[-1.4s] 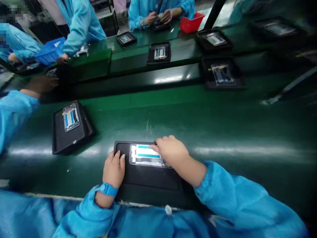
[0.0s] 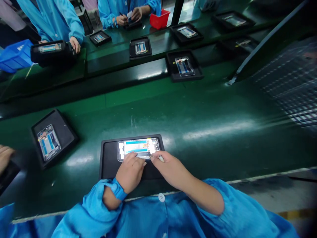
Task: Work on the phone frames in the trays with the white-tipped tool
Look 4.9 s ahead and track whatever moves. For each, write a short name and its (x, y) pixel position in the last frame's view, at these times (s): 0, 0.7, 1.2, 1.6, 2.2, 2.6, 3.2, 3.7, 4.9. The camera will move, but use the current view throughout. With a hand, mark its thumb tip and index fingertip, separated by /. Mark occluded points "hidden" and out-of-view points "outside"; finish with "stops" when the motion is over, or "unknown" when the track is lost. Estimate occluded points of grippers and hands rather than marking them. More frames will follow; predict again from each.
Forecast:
white-tipped tool: (161, 159) (164, 155) (162, 156) (162, 155) (162, 155) (162, 155) (161, 157) (156, 158) (165, 151)
left hand: (144, 164)/(146, 162) (148, 160)/(149, 160) (148, 159)/(150, 160) (148, 159)/(150, 160) (149, 159)/(150, 160) (149, 159)/(150, 159) (148, 159)/(150, 159) (147, 160)/(150, 160) (105, 152)/(103, 150)
right hand: (153, 157)/(151, 157) (165, 144)/(164, 140) (163, 150)/(163, 145) (163, 150)/(163, 146) (163, 148)/(163, 145) (163, 148)/(164, 145) (159, 152)/(157, 149) (151, 153)/(148, 155) (168, 142)/(167, 141)

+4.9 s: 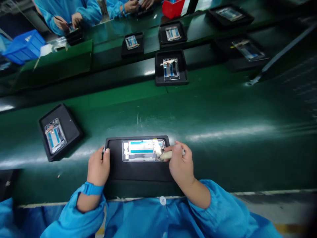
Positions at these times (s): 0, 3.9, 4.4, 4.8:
black tray with phone frame: (139, 160) (202, 59) stops
black tray with phone frame: (59, 131) hidden (170, 135) (144, 155)

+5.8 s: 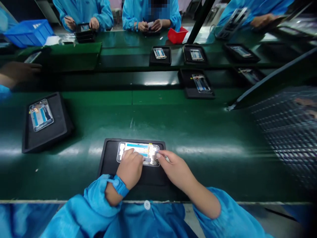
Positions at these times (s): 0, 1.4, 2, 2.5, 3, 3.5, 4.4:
white-tipped tool: (166, 158) (162, 163) (161, 163) (161, 161) (165, 158) (164, 156) (165, 150)
left hand: (142, 158)/(143, 160) (146, 165)/(148, 164) (145, 165)/(148, 164) (145, 165)/(148, 165) (148, 152)/(150, 147) (144, 153)/(144, 153) (145, 153)/(149, 151)
right hand: (158, 155)/(155, 153) (164, 160)/(165, 154) (163, 160)/(163, 155) (155, 156)/(152, 156) (168, 150)/(165, 148) (166, 147)/(164, 146) (161, 146)/(160, 142)

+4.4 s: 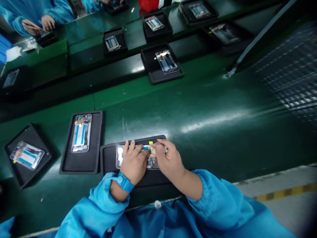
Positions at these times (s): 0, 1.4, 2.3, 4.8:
white-tipped tool: (164, 149) (160, 147) (181, 150) hidden
black tray with phone frame: (162, 63) (162, 63) (162, 63) (131, 72)
black tray with phone frame: (134, 162) (134, 162) (144, 166) (81, 94)
black tray with phone frame: (82, 142) (82, 142) (82, 142) (92, 158)
left hand: (145, 154)/(149, 151) (144, 152)/(147, 151) (103, 162)/(96, 157) (74, 178)/(67, 184)
right hand: (158, 146)/(156, 140) (153, 140)/(151, 141) (178, 135)/(178, 140) (145, 89)/(148, 86)

